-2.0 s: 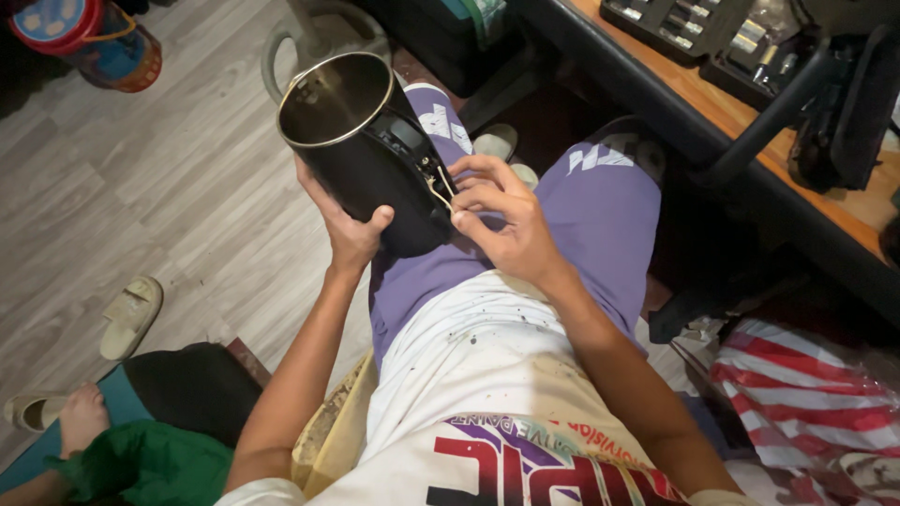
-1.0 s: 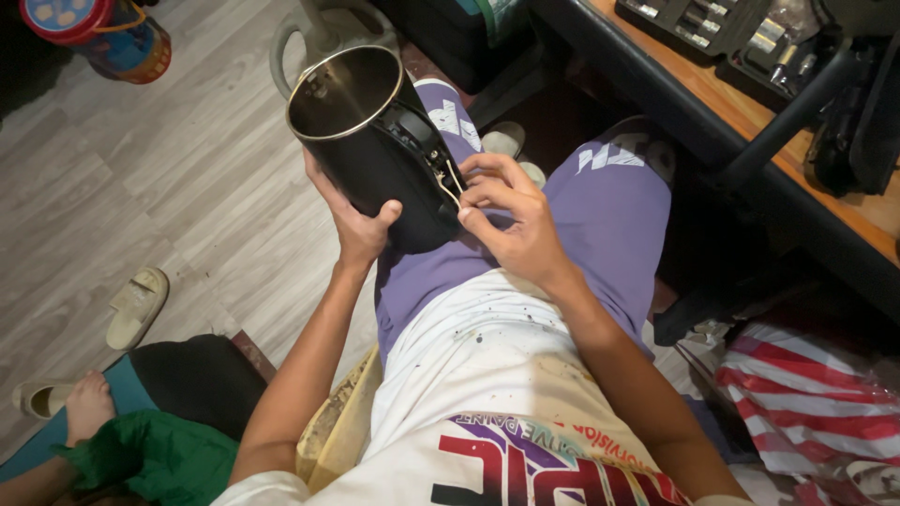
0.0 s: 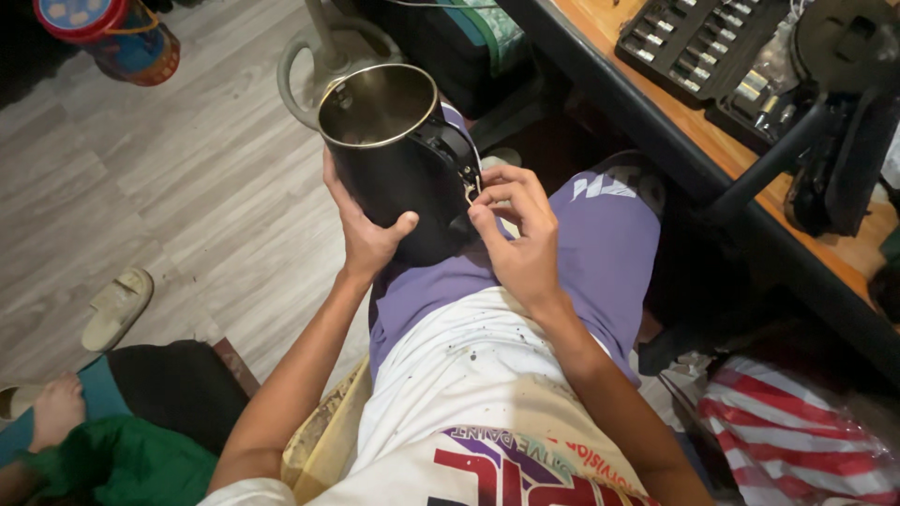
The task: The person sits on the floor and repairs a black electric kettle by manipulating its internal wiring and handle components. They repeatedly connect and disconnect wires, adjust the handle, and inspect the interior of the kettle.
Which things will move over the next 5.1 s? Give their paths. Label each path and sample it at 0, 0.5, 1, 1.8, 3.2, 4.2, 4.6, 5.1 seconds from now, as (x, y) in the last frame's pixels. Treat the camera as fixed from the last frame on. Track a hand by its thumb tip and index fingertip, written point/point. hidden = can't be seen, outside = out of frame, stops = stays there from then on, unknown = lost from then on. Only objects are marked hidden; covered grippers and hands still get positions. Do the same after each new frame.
black electric kettle: (399, 164) (404, 163) (403, 164) (396, 162) (387, 157) (405, 150) (405, 146) (400, 144)
white kettle wires: (471, 194) (474, 195) (475, 197) (472, 195) (440, 160) (456, 161) stops
left hand: (420, 213)/(329, 138) (423, 217)/(332, 140) (421, 214)/(332, 141) (421, 213)/(331, 145) (398, 187)/(322, 137) (412, 180)/(340, 127) stops
right hand: (475, 208)/(478, 204) (472, 201)/(478, 210) (475, 202)/(477, 206) (470, 198)/(475, 211) (452, 153)/(456, 143) (475, 158)/(481, 151) (471, 154)/(478, 149) (470, 157)/(474, 146)

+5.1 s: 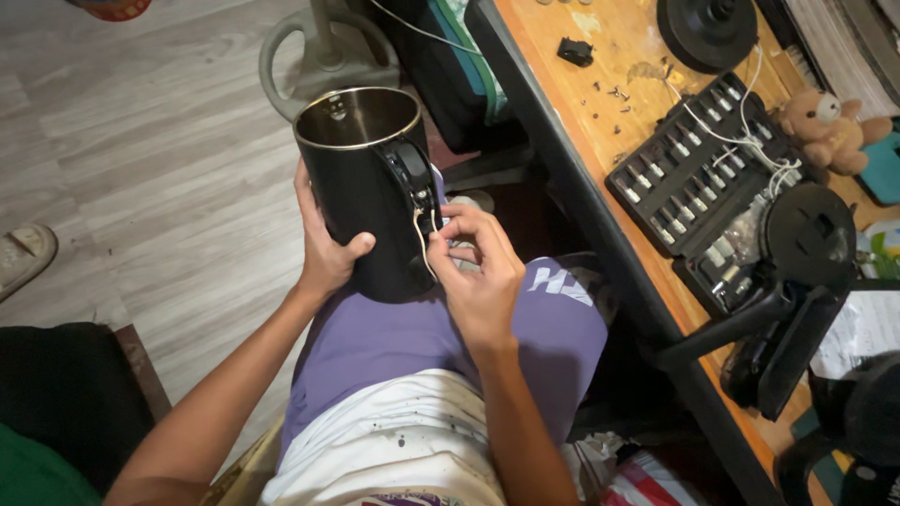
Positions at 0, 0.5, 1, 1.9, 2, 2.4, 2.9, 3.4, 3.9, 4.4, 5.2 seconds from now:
white kettle wires: (425, 236) (430, 240) (432, 243) (434, 245) (436, 243) (427, 235) (436, 232) (436, 227) (440, 230) (453, 231) (461, 246)
right hand: (436, 237)/(443, 228) (438, 236)/(448, 231) (448, 236)/(454, 222) (450, 234)/(452, 215) (454, 232)/(461, 226) (424, 255)/(441, 241) (441, 244)/(446, 230) (446, 239)/(450, 229) (451, 242)/(453, 234) (462, 245)/(467, 241) (469, 251)/(475, 241)

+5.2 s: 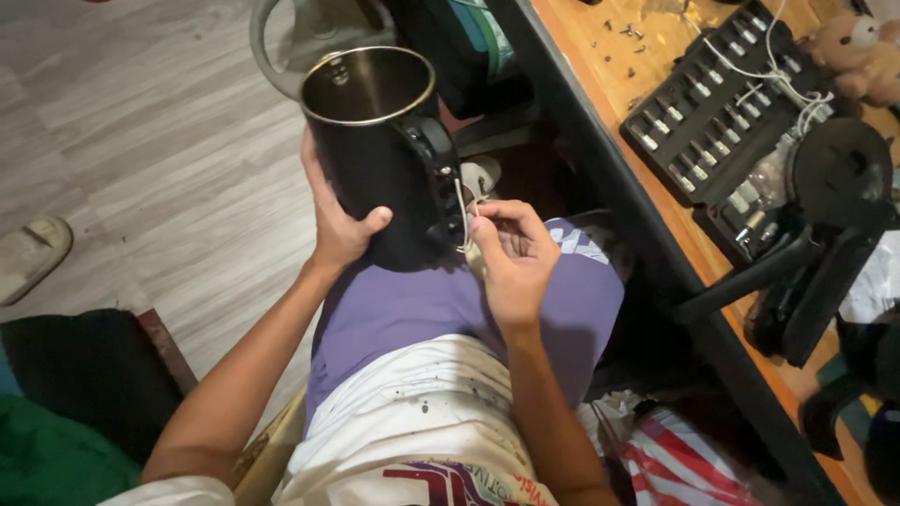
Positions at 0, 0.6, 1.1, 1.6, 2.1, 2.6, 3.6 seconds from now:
black electric kettle: (382, 156) (385, 157) (387, 159) (427, 178) (451, 207) (465, 215) (436, 176)
right hand: (477, 220)/(482, 208) (479, 222)/(483, 212) (486, 234)/(493, 226) (619, 469)/(632, 448) (647, 498)/(653, 462) (660, 490)/(660, 431) (669, 366)/(660, 286)

